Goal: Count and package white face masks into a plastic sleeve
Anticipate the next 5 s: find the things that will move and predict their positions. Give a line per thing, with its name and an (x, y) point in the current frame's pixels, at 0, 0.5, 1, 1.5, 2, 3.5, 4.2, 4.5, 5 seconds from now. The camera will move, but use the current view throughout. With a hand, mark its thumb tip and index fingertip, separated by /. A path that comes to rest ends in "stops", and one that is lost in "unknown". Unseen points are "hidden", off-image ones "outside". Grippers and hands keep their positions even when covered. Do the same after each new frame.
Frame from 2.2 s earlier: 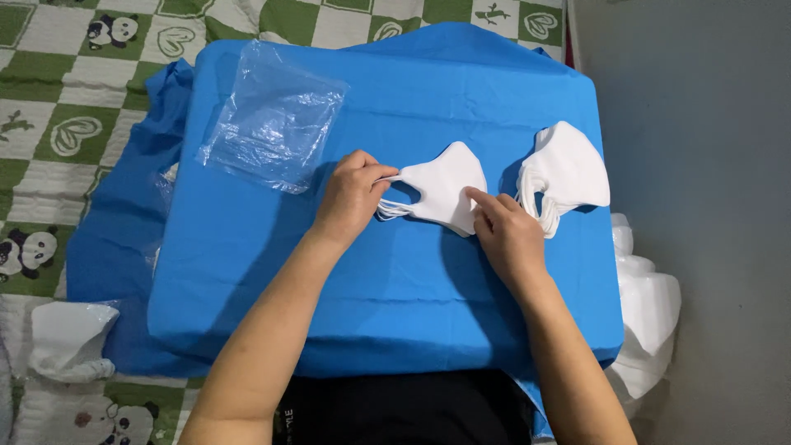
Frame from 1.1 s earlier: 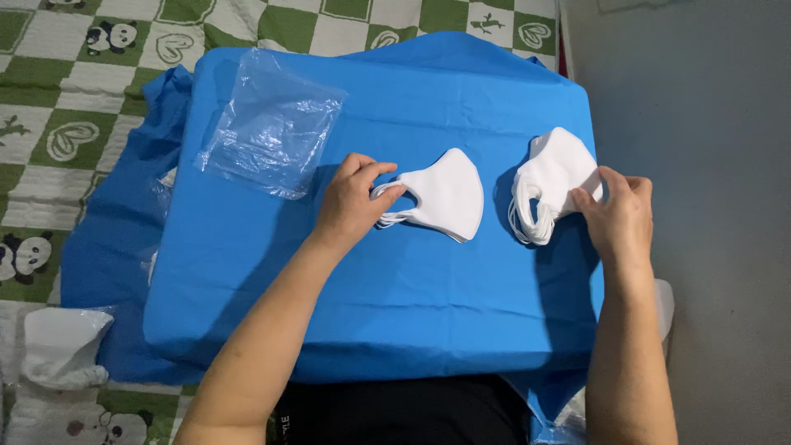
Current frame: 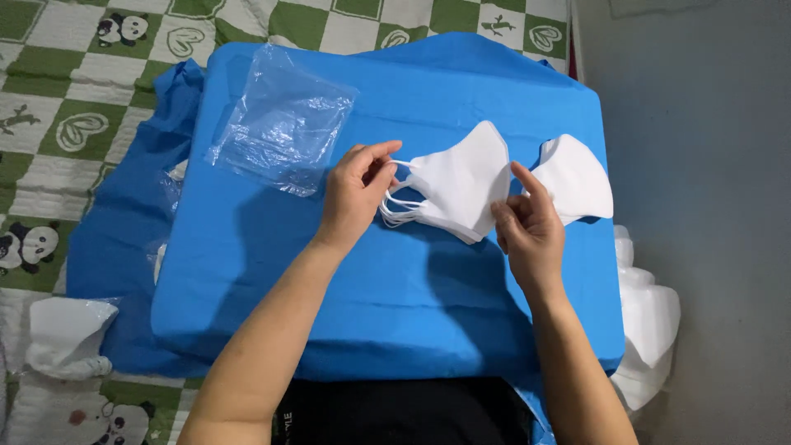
white face mask: (467, 177) (457, 189) (454, 191) (456, 194) (456, 194) hidden hidden hidden hidden
white face mask: (575, 179) (575, 179) (575, 179) (575, 179) (575, 173) (456, 192) stops
left hand: (392, 166)/(400, 144) (399, 191)/(407, 171) (393, 192)/(402, 178) (408, 191)/(399, 164) (408, 186)/(404, 163) (405, 193)/(412, 172) (400, 193)/(410, 175) (411, 194)/(406, 164) (413, 187)/(405, 165)
right hand: (501, 205)/(517, 164) (489, 210)/(491, 177) (484, 213)/(477, 192) (566, 194)/(584, 166) (584, 195)/(615, 170) (490, 206)/(485, 176) (488, 211)/(479, 191) (535, 199)/(544, 168) (565, 204)/(612, 181)

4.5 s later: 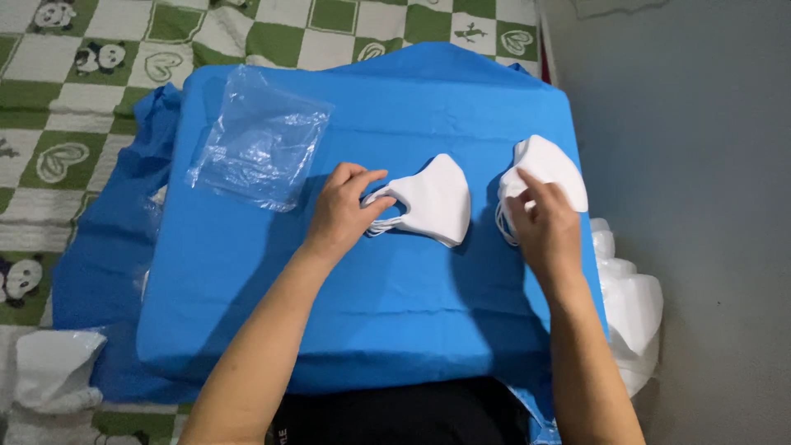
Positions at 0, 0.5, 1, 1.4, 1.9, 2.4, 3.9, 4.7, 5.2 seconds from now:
white face mask: (548, 173) (546, 178) (536, 167) (449, 180) (434, 196) (434, 201) (433, 201) hidden hidden
white face mask: hidden hidden hidden (548, 180) (548, 180) (548, 180) (546, 176) (446, 180) (433, 198)
left hand: (392, 203)/(385, 174) (393, 196)/(384, 175) (389, 189)/(388, 172) (400, 199)/(395, 159) (383, 198)/(391, 178) (377, 201)/(387, 187) (387, 198)/(378, 179) (389, 183)/(389, 156) (384, 200)/(390, 179)
right hand: (512, 201)/(518, 170) (544, 204)/(586, 178) (576, 181)/(577, 175) (487, 205)/(495, 170) (470, 213)/(467, 182) (466, 217)/(457, 199) (579, 190)/(589, 172) (489, 196)/(493, 168) (467, 209)/(464, 180)

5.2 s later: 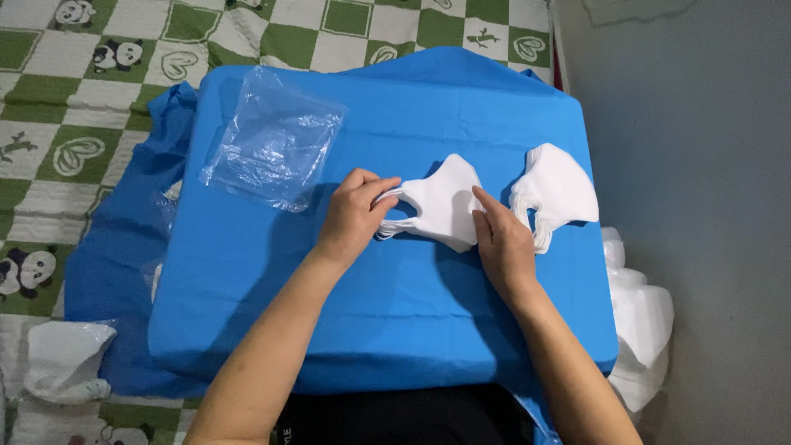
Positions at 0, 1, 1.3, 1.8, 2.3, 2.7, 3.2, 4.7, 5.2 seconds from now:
white face mask: (557, 187) (557, 187) (556, 183) (557, 183) (556, 184) (473, 187) (446, 201) stops
left hand: (394, 201)/(401, 180) (403, 203)/(393, 176) (399, 198)/(389, 174) (399, 199)/(389, 173) (396, 195)/(387, 172) (432, 216)/(407, 152) (395, 199)/(402, 175) (400, 199)/(388, 172) (397, 198)/(386, 171)
right hand: (478, 212)/(475, 183) (537, 203)/(546, 172) (563, 206)/(604, 180) (561, 208)/(600, 173) (595, 195)/(598, 187) (512, 217)/(520, 190) (481, 222)/(485, 185) (556, 203)/(562, 179) (563, 203)/(597, 171)

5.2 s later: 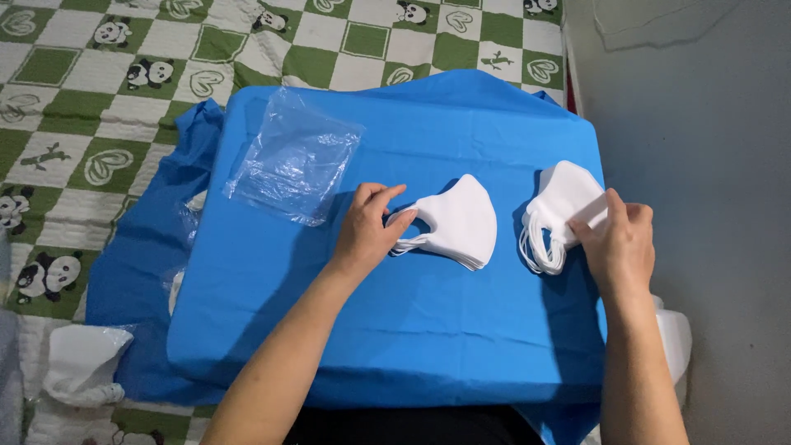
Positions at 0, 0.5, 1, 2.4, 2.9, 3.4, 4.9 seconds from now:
white face mask: (569, 201) (555, 195) (467, 218) (458, 220) (458, 220) (458, 220) hidden
white face mask: hidden hidden (571, 206) (571, 206) (566, 203) (541, 203) (461, 217)
left hand: (412, 214)/(402, 188) (422, 210)/(420, 184) (404, 206)/(409, 181) (422, 218)/(407, 190) (418, 209)/(403, 185) (436, 224)/(424, 179) (405, 223)/(414, 199)
right hand: (576, 223)/(610, 192) (597, 205)/(605, 193) (501, 230)/(511, 196) (539, 227)/(541, 208) (568, 227)/(606, 198) (578, 228)/(585, 213) (490, 239)/(483, 217)

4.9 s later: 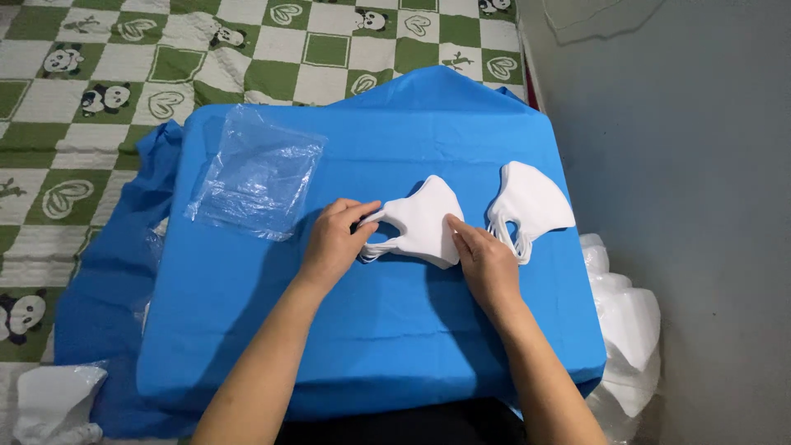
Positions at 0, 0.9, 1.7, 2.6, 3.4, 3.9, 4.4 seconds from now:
white face mask: (533, 201) (529, 198) (507, 190) (425, 222) stops
left hand: (374, 229)/(380, 204) (382, 219)/(371, 195) (388, 222)/(374, 175) (384, 228)/(378, 198) (383, 226)/(376, 202) (384, 224)/(368, 198) (383, 221)/(365, 192)
right hand: (458, 237)/(449, 216) (539, 219)/(573, 200) (549, 217)/(552, 206) (456, 238)/(451, 212) (470, 240)/(466, 210) unknown

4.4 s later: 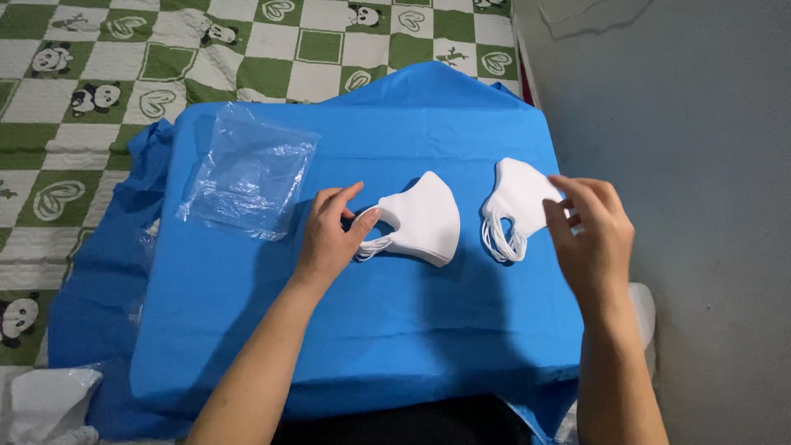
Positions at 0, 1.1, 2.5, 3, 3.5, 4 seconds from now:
white face mask: (524, 197) (526, 193) (423, 208) stops
left hand: (380, 213)/(361, 185) (378, 212)/(360, 185) (371, 213)/(375, 189) (368, 217)/(377, 197) stops
right hand: (548, 203)/(553, 179) (548, 209)/(561, 191) (459, 223)/(457, 198) (457, 227)/(454, 201) (457, 227)/(455, 201) (446, 237)/(455, 211)

